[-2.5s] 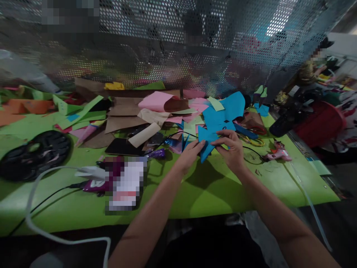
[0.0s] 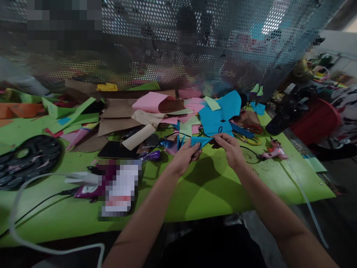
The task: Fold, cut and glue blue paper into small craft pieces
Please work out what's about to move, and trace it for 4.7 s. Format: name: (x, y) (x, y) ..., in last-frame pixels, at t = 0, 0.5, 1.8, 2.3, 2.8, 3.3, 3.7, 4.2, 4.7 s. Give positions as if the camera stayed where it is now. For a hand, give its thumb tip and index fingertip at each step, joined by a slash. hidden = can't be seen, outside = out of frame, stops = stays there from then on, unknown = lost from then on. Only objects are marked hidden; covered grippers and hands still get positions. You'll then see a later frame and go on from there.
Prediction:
folded blue paper piece: (201, 141) (204, 141) (204, 143) (211, 146) (211, 144) (209, 144) (206, 148) stops
left hand: (203, 143)/(197, 147) (206, 145)/(201, 151) (203, 145)/(200, 153) (205, 149)/(205, 153) (204, 149)/(203, 154) (204, 144)/(204, 153) (204, 143)/(205, 153) (204, 145)/(205, 152) (202, 147)/(198, 154)
right hand: (215, 137)/(213, 140) (214, 139)/(215, 143) (205, 147)/(209, 146) (205, 146)/(209, 147) (208, 144)/(210, 138) (207, 145)/(212, 142) (207, 147)/(210, 143) (207, 149)/(210, 145) (207, 148)/(210, 142)

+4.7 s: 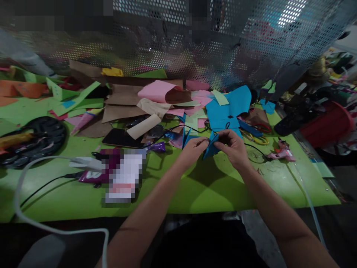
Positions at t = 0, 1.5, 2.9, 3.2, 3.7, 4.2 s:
folded blue paper piece: (211, 145) (216, 142) (207, 141) (205, 140) (208, 137) (208, 135)
left hand: (209, 142)/(204, 148) (211, 144)/(208, 149) (202, 130)/(198, 137) (198, 125)/(196, 136) (205, 131)/(202, 138) (208, 134)/(204, 144)

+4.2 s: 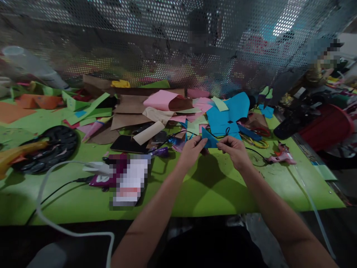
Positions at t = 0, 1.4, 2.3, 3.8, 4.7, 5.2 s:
folded blue paper piece: (209, 139) (170, 125) (205, 137) (208, 138) (210, 140) (212, 146)
left hand: (209, 139)/(205, 148) (169, 125)/(169, 128) (206, 141)/(203, 142) (203, 138)/(204, 143) (204, 141)/(204, 148) (211, 145)/(210, 147)
right hand: (215, 144)/(219, 147) (195, 144)/(192, 144) (210, 138)/(208, 138) (212, 139)/(212, 136) (212, 139)/(214, 134) (214, 137)/(215, 137)

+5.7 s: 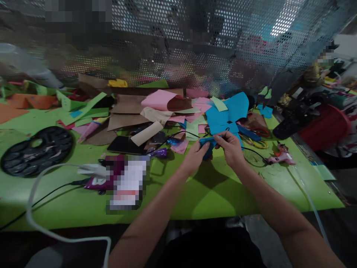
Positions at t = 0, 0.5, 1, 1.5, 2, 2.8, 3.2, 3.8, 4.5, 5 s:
folded blue paper piece: (208, 143) (205, 145) (204, 139) (201, 136) (200, 137) (203, 134) (201, 137) stops
left hand: (212, 142)/(209, 146) (207, 138)/(203, 149) (205, 140)/(200, 147) (207, 138)/(204, 139) (202, 136)/(199, 147) (202, 138)/(200, 143) (202, 137)/(200, 147) (203, 139)/(197, 148) (202, 137)/(201, 144) (200, 134)/(200, 140)
right hand: (214, 136)/(216, 139) (209, 142)/(212, 144) (212, 139)/(215, 142) (212, 138)/(215, 142) (207, 144)/(210, 146) (209, 142)/(213, 146) (206, 145)/(210, 151) (208, 144)/(213, 149) (206, 143)/(211, 153) (230, 129)/(227, 127)

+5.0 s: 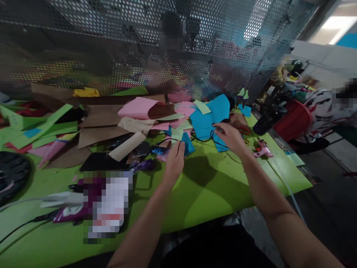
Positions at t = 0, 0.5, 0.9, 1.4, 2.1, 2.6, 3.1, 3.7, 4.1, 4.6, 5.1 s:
folded blue paper piece: (187, 144) (186, 142) (185, 142) (186, 143) (183, 141) (181, 137) (183, 138) (177, 136) stops
yellow-handled scissors: (233, 140) (233, 140) (233, 140) (233, 140) (233, 140) (246, 131) (190, 138) (194, 145) (192, 154) (189, 155) (187, 154)
dark blue paper strip: (228, 133) (228, 133) (213, 122) (208, 117) (205, 125) (205, 125) hidden hidden hidden hidden hidden
left hand: (185, 141)/(186, 146) (183, 141)/(184, 143) (182, 141)/(183, 141) (183, 141)/(184, 141) (183, 141)/(181, 143) (180, 139)/(180, 138) (181, 141)/(184, 144) (177, 139)/(178, 143) (178, 140)/(179, 146) stops
right hand: (214, 132)/(211, 130) (230, 132)/(226, 125) (223, 126)/(219, 119) (217, 121)/(213, 115) (239, 138)/(235, 128) (255, 135)/(250, 125) (188, 148)/(195, 135) (194, 152)/(198, 142) (193, 158)/(195, 154) stops

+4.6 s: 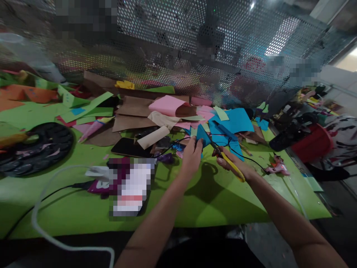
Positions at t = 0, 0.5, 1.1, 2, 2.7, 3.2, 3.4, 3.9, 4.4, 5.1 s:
folded blue paper piece: (202, 136) (202, 136) (202, 136) (207, 139) (210, 144) (216, 155) (218, 160) (217, 159) (219, 156) (216, 156)
folded blue paper piece: hidden hidden hidden hidden hidden hidden (195, 155) (204, 144) (214, 148) (212, 145)
yellow-handled scissors: (221, 153) (220, 153) (220, 153) (221, 153) (229, 142) (230, 142) (223, 146) (226, 145) (231, 144) (231, 144)
left hand: (202, 140)/(201, 145) (202, 140)/(201, 146) (202, 139)/(199, 147) (209, 142)/(203, 148) (209, 147)/(206, 152) (207, 149)/(202, 156) (197, 145)/(190, 149) (203, 148)/(199, 151) (214, 152)/(207, 149) (209, 147)/(210, 148)
right hand: (215, 160)/(215, 157) (215, 159)/(215, 158) (212, 160)/(215, 160) (212, 158)/(216, 159) (219, 148)/(222, 144) (219, 150)/(223, 140) (215, 154)/(220, 146) (216, 152)/(221, 144) (218, 152)/(223, 144) (218, 152)/(224, 143)

